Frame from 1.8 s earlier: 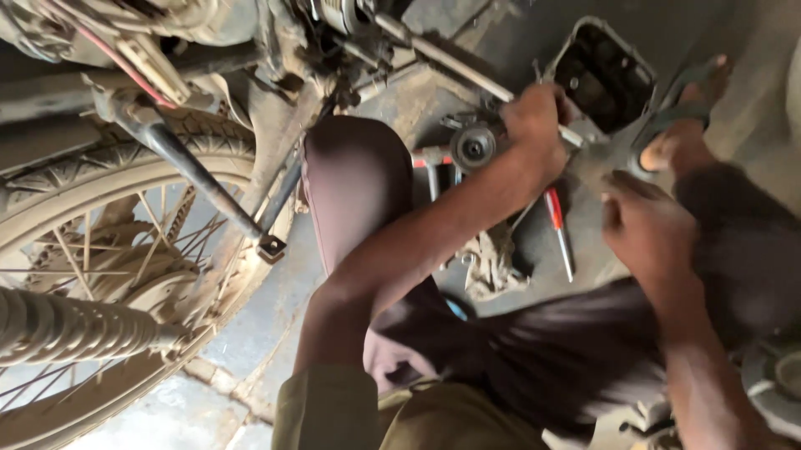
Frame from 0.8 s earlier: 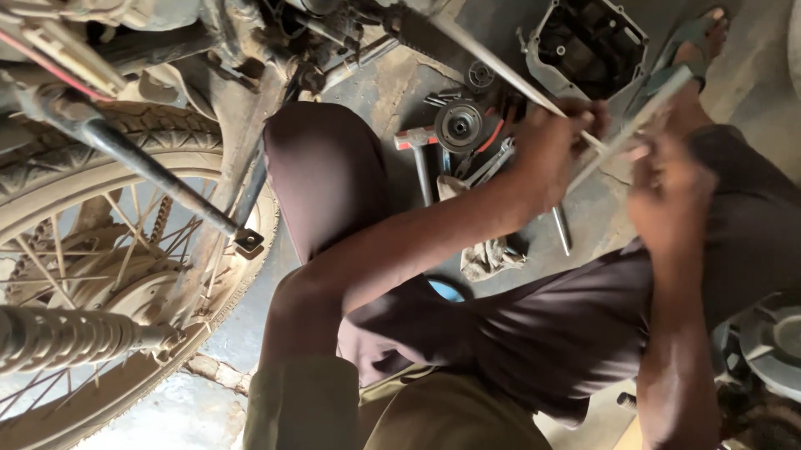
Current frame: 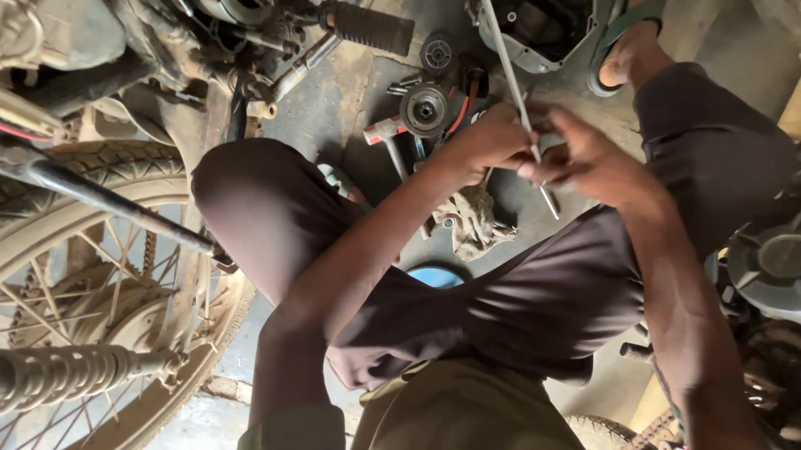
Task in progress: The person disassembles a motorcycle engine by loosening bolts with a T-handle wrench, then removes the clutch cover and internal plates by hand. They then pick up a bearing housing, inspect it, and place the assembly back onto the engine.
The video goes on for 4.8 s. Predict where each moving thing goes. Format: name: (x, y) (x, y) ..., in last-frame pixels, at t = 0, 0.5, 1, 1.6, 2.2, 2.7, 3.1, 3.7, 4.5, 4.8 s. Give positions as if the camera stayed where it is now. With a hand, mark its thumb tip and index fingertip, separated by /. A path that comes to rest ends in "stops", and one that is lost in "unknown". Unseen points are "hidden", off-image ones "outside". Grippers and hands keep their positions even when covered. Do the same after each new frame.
steel T-handle socket wrench: (511, 80) (514, 160) (502, 156) (503, 136) stops
left hand: (534, 141)/(540, 131) outside outside outside outside outside outside outside outside outside
right hand: (526, 161)/(523, 110) (490, 198)/(491, 196) (460, 200)/(461, 201) (411, 151)/(418, 146) outside outside outside outside outside outside

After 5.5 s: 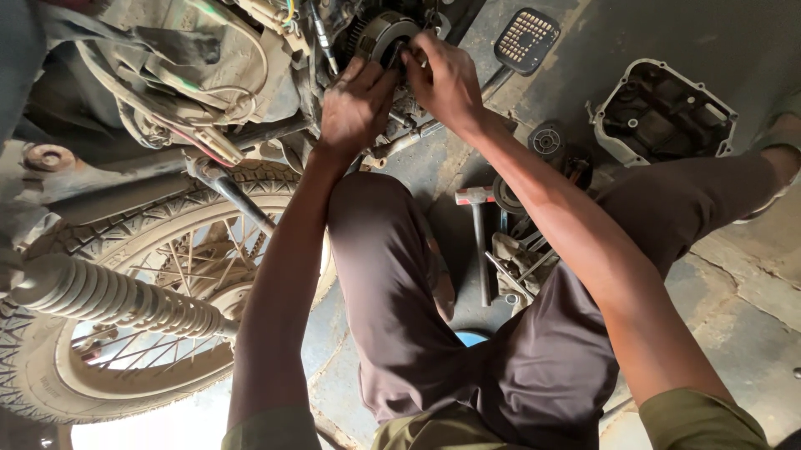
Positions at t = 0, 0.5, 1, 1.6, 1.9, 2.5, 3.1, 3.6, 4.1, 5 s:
left hand: (391, 88)/(396, 70) (392, 87)/(397, 71) (388, 85)/(392, 71) (377, 93)/(391, 82) (381, 85)/(385, 81) (391, 84)/(393, 54) (392, 83)/(397, 69) (393, 84)/(395, 77) (394, 87)/(394, 70) (392, 83)/(392, 77)
right hand: (409, 55)/(411, 52) (409, 56)/(414, 41) (411, 54)/(415, 53) (444, 50)/(436, 43) (427, 51)/(427, 62) (413, 54)/(427, 77) (414, 60)/(425, 66) (420, 54)/(427, 73) (418, 57)/(425, 63) (422, 68)/(431, 72)

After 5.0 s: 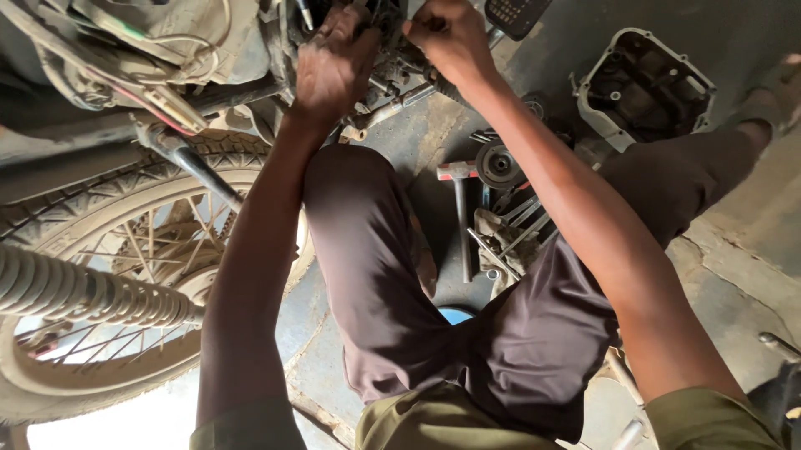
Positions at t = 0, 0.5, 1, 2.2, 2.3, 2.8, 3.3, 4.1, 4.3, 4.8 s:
left hand: (374, 44)/(375, 37) (358, 51)/(376, 25) (368, 51)/(375, 25) (376, 54)/(383, 19) (375, 52)/(380, 22) (365, 57)/(374, 19) (358, 55)/(354, 32) (354, 46)/(358, 20) (348, 51)/(354, 8) (364, 30)/outside
right hand: (406, 29)/(416, 33) (407, 29)/(407, 34) (395, 50)/(394, 43) (392, 48)/(393, 45) (388, 52)/(392, 45) (394, 55)/(396, 39) (407, 24)/(414, 38) (392, 34)/(391, 36) (381, 33)/(381, 30) (379, 43)/(388, 43)

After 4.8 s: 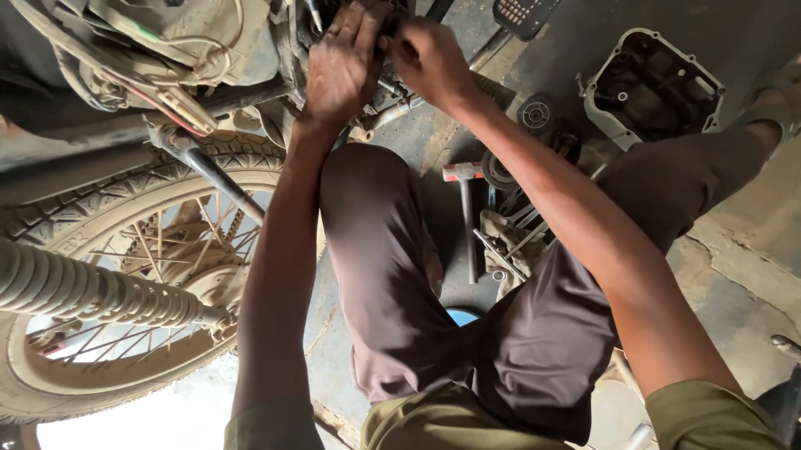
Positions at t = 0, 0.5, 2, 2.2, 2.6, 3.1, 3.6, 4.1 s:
square clutch lifter plate with central bearing: hidden hidden hidden hidden hidden (407, 37) (506, 31) (546, 101)
left hand: (376, 38)/(380, 2) (379, 55)/(382, 3) (374, 49)/(377, 9) (371, 49)/(375, 11) (376, 49)/(379, 19) (372, 47)/(376, 17) (399, 65)/(399, 27) (515, 75)/(568, 58)
right hand: (390, 50)/(399, 51) (390, 52)/(387, 33) (389, 51)/(384, 19) (389, 45)/(391, 37) (386, 47)/(388, 38) (420, 23)/(422, 30) (525, 26)/(516, 48) (577, 87)/(560, 98)

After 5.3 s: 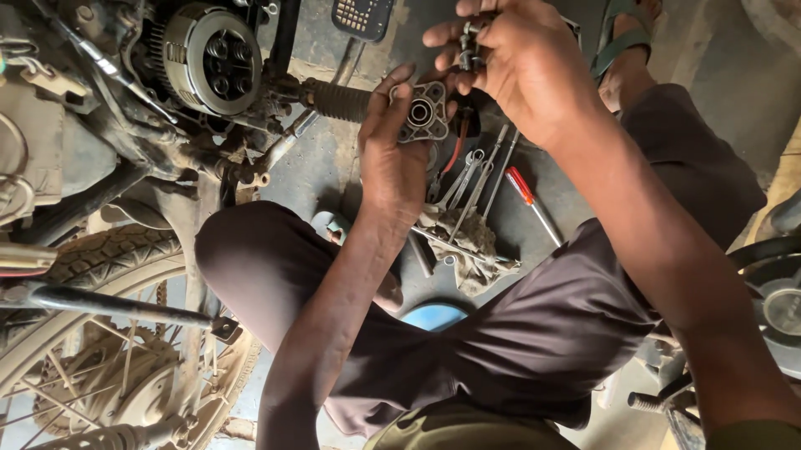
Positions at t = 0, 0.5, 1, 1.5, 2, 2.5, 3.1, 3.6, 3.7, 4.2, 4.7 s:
square clutch lifter plate with central bearing: (419, 112) (415, 108) (415, 108) (411, 106) (408, 103) (399, 104) (396, 98) (393, 96) (389, 93) (394, 88) (407, 83)
handful of small clutch bolts: (469, 48) (465, 60) (469, 63) (450, 67) (469, 54) (449, 49) (447, 94) hidden hidden hidden hidden
left hand: (401, 87)/(410, 64) (405, 87)/(404, 53) (404, 89)/(400, 51) (395, 93)/(392, 55) (387, 87)/(386, 45) (347, 80)/(386, 51) (339, 80)/(384, 50) (375, 84)/(383, 55) (371, 82)/(383, 56) (376, 80)/(384, 56) (386, 88)/(385, 66)
right hand: (483, 33)/(475, 11) (455, 30)/(428, 27) (430, 74)/(430, 58) (415, 81)/(424, 75) (425, 63)/(424, 62) (446, 59)/(429, 40) (406, 108)/(428, 94) (410, 89)/(429, 89) (409, 102)/(428, 95) (411, 109)/(424, 102) (449, 60)/(448, 55)

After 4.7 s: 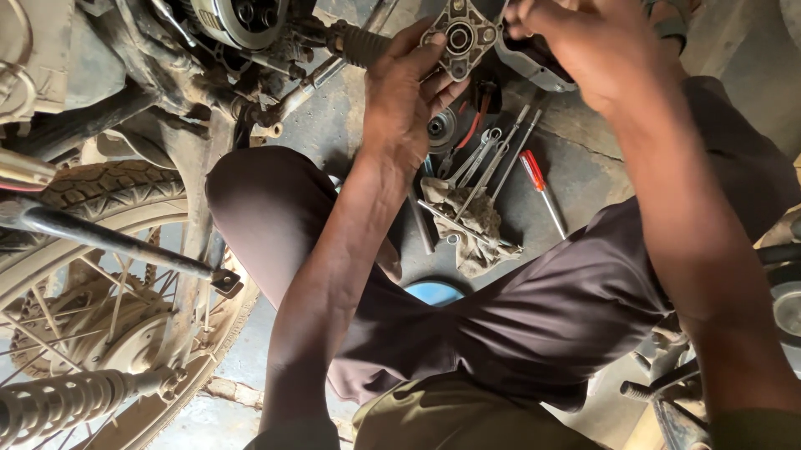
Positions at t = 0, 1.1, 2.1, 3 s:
square clutch lifter plate with central bearing: (458, 39) (454, 26) (474, 39) (478, 36)
left hand: (437, 39)/(436, 17) (430, 39)/(434, 13) (455, 25)/(461, 4) (461, 42)/(460, 5)
right hand: (517, 12)/(518, 6) (466, 63)/(457, 49) (473, 77)/(473, 25) (480, 77)/(492, 40)

